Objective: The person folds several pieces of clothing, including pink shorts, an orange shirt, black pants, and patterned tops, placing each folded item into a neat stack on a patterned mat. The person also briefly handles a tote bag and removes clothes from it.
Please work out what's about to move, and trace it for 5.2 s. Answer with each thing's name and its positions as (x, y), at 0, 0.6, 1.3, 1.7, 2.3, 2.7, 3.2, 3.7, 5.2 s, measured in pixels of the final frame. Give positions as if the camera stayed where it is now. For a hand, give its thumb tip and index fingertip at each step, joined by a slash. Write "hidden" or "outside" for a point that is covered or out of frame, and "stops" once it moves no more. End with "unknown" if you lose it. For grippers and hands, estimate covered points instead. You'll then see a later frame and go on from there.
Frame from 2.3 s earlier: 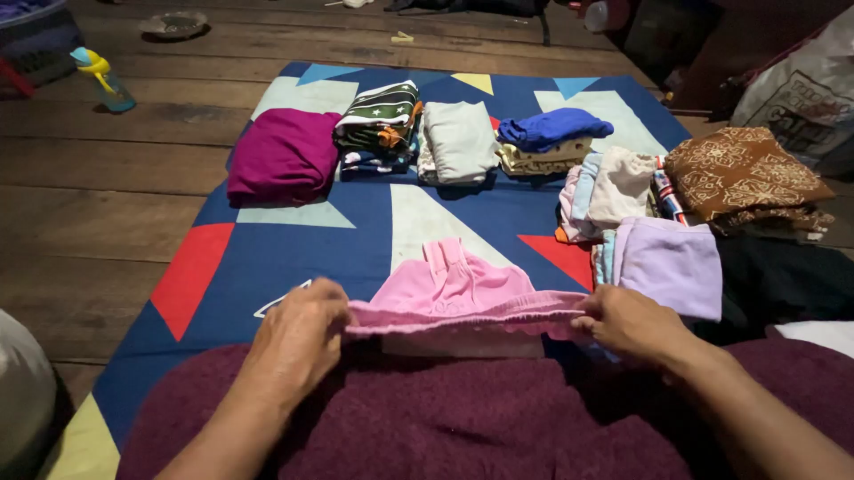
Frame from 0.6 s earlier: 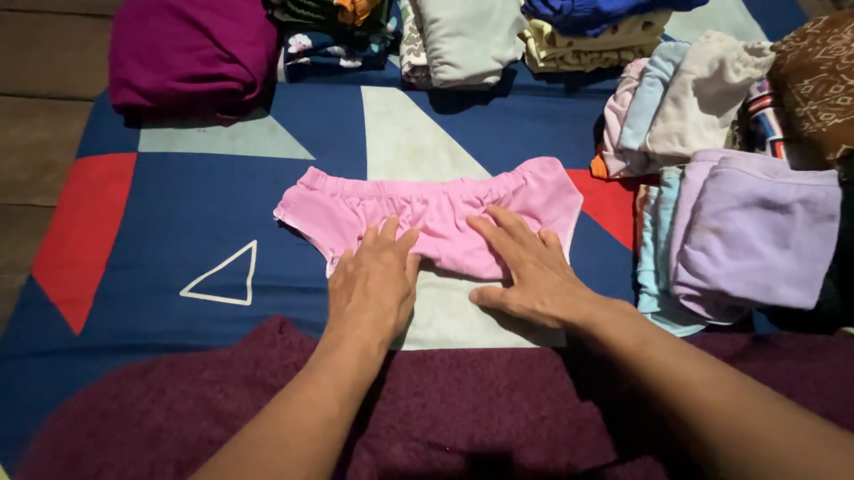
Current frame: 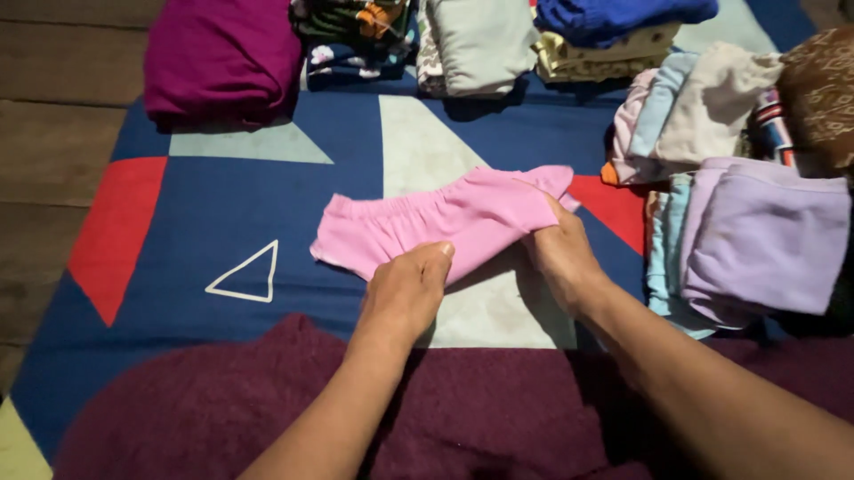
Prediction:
pink shorts: (440, 227) (568, 259) (547, 327) (565, 336) (638, 371) (795, 311) outside outside outside
left hand: (444, 256)/(441, 265) (514, 265)/(504, 245) (521, 237)/(509, 215) (526, 238)/(535, 227) (574, 282)/(559, 257) (640, 310)/(589, 211) (759, 263)/(687, 153) (818, 258)/(739, 150) (783, 165)/(741, 142)
right hand: (527, 212)/(507, 195) (590, 208)/(521, 214) (579, 289)/(516, 274) (603, 289)/(555, 282) (625, 292)/(577, 276) (734, 286)/(697, 238) outside/(799, 227) outside (845, 148)/(799, 134)

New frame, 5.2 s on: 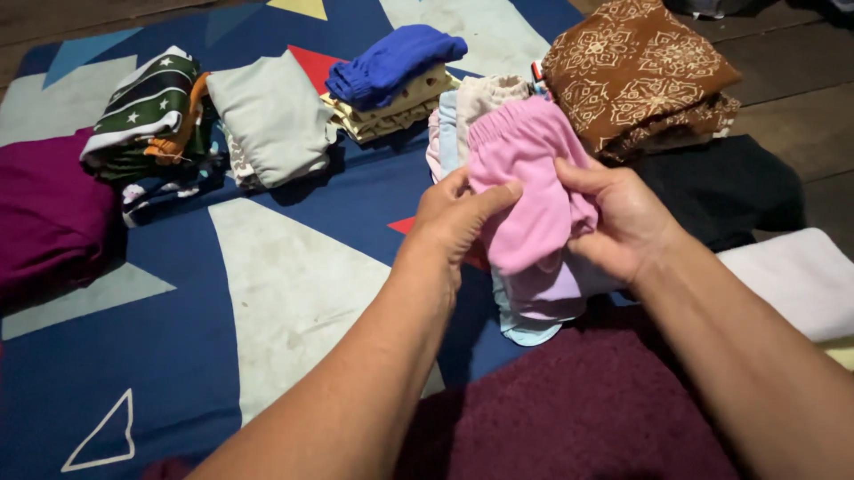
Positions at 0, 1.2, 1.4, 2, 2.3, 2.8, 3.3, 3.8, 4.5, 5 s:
pink shorts: (530, 184) (833, 221) (790, 297) (853, 327) (833, 320) (849, 331) (849, 331) hidden hidden hidden
left hand: (517, 190)/(501, 167) (602, 257)/(565, 214) (591, 268)/(555, 228) (585, 274)/(553, 233) (575, 276)/(545, 234) (596, 288)/(559, 235) (519, 299)/(488, 247) (34, 463)/(5, 424) outside outside
right hand: (559, 161)/(532, 152) (823, 184)/(778, 178) (787, 263)/(757, 262) (829, 287)/(791, 290) (822, 290)/(839, 288) (784, 262)/(845, 222) (556, 265)/(571, 215) outside/(119, 457) outside outside

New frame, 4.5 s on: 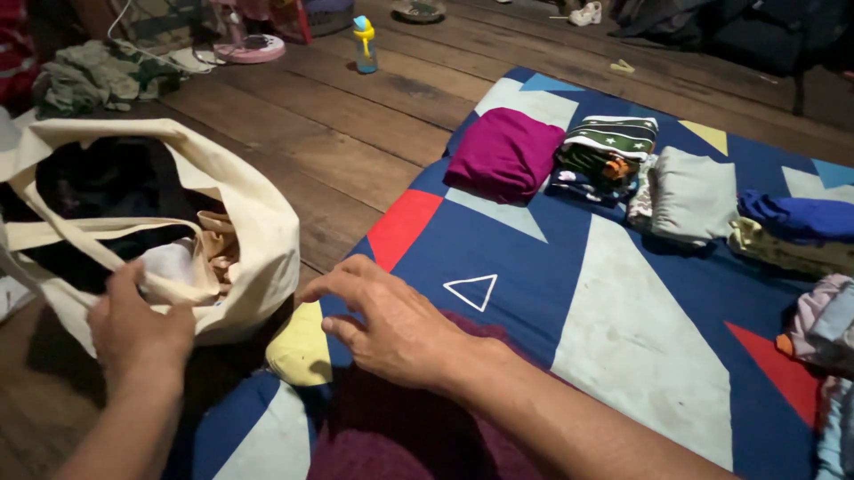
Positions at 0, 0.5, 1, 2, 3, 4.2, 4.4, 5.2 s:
cream tote bag: (153, 227) (157, 236) (227, 276) (331, 240) (660, 327) (805, 212) outside (423, 68)
left hand: (186, 299)/(137, 262) (136, 247)/(136, 221) (401, 286)/(424, 288) (173, 195)/(183, 203) (577, 195)/(597, 195) outside outside (589, 234)/(541, 185)
right hand: (324, 328)/(304, 300) (321, 332)/(303, 304) (391, 218)/(346, 249) (510, 279)/(492, 261) (822, 249)/(789, 253) unknown

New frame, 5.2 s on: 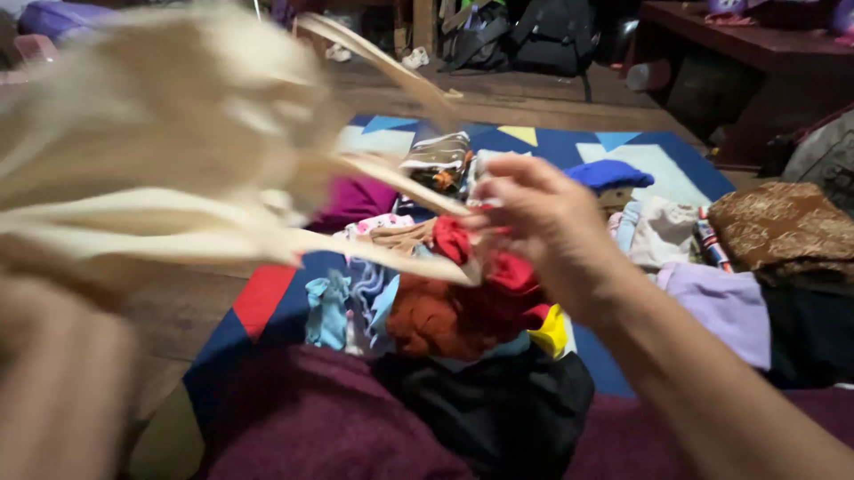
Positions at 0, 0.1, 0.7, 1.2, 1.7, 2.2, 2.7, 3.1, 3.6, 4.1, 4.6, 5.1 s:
cream tote bag: (160, 153) (101, 187) (38, 298) (38, 298) (38, 298) (38, 298) (38, 298) (38, 298) (38, 298) (38, 298) (38, 298) hidden
orange garment: hidden (499, 234) (499, 234) (499, 234) (499, 234) (499, 234) (499, 234) (499, 234) (499, 234) (499, 234) (537, 238) (457, 270)
black pants: (494, 407) (494, 407) (494, 407) (505, 415) (372, 350) (252, 332) (285, 302) (301, 296) (289, 285) (60, 278) (153, 333) (153, 333)
bundle of red, rust and blue clothes: (440, 300) (440, 300) (438, 291) (444, 308) (248, 262) (127, 362) (91, 380) stops
tan polka-dot and white floral clothes: (394, 235) (394, 235) (394, 235) (394, 235) (394, 235) (394, 235) (394, 235) (395, 258) (362, 292) (171, 331) (204, 341) (204, 341)
left hand: (360, 244)/(329, 216) (310, 271)/(284, 251) (196, 337)/(192, 344) (376, 289)/(362, 302) (344, 290)/(327, 293) (47, 338)/outside (317, 328)/(283, 276) (274, 340)/(262, 307) (239, 329)/(242, 308) (89, 341)/(87, 291) (161, 336)/(149, 302) (350, 306)/(334, 280)
right hand: (498, 190)/(488, 177) (550, 194)/(544, 180) (514, 277)/(515, 257) (510, 310)/(499, 325) (345, 237)/(331, 241) (192, 315)/(200, 299) (340, 254)/(338, 240) (370, 244)/(407, 212) (350, 268)/(343, 278) (186, 333)/(196, 328) (527, 288)/(543, 251) (514, 239)/(489, 242)

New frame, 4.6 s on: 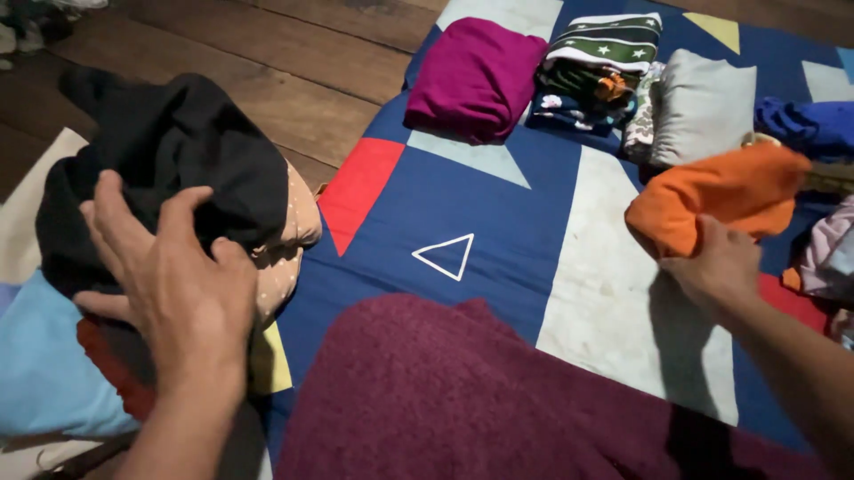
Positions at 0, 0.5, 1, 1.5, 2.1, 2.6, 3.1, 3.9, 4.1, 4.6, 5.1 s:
orange garment: (714, 197) (612, 233) (606, 308) (621, 273) (675, 281) (595, 295) (599, 293) (609, 302) (683, 274) (671, 306) (667, 313)
left hand: (226, 250)/(212, 201) (471, 263)/(454, 220) (546, 323)/(541, 288) (649, 352)/(635, 316) (520, 221)/(504, 203) (515, 290)/(465, 265) (509, 279)/(495, 288) (554, 264)/(523, 251) (693, 325)/(655, 248) (604, 349)/(585, 313) (628, 346)/(571, 308)
right hand: (668, 258)/(707, 215) (736, 212)/(681, 204) (686, 357)/(663, 337) (672, 333)/(653, 291) outside (718, 328)/(760, 326) (723, 322)/(714, 317) (730, 301)/(733, 282) (713, 258)/(675, 248) (710, 301)/(705, 283) (696, 304)/(696, 287)

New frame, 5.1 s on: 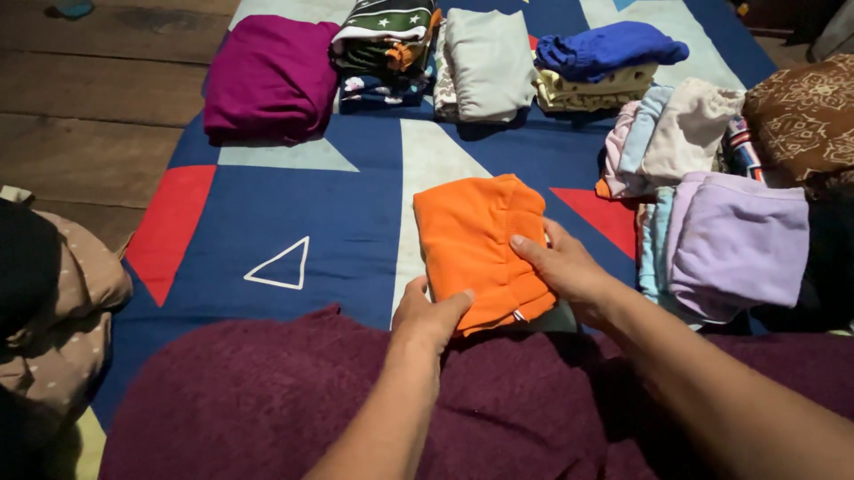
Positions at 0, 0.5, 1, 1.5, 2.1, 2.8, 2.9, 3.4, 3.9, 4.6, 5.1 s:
orange garment: (483, 253) (483, 259) (362, 161) (259, 75) (241, 64) (264, 53) stops
black pants: (27, 273) (27, 273) (27, 273) (27, 273) (27, 273) (27, 273) (27, 273) outside (256, 226) (514, 221) (477, 227)
left hand: (471, 293)/(426, 274) (452, 298)/(415, 274) (320, 283)/(298, 241) (319, 312)/(320, 251) (299, 323)/(318, 253) (206, 243)/(193, 212) (86, 241)/(53, 211) outside (111, 194)/(147, 103) (488, 235)/(406, 86) (400, 219)/(423, 166)
right hand: (517, 236)/(522, 221) (495, 249)/(478, 253) (382, 159)/(366, 155) (284, 69)/(266, 73) (270, 38)/(260, 41) (358, 263)/(354, 233) (359, 266)/(356, 237) (351, 282)/(351, 257) (347, 150)/(340, 73) outside (555, 174)/(568, 48)

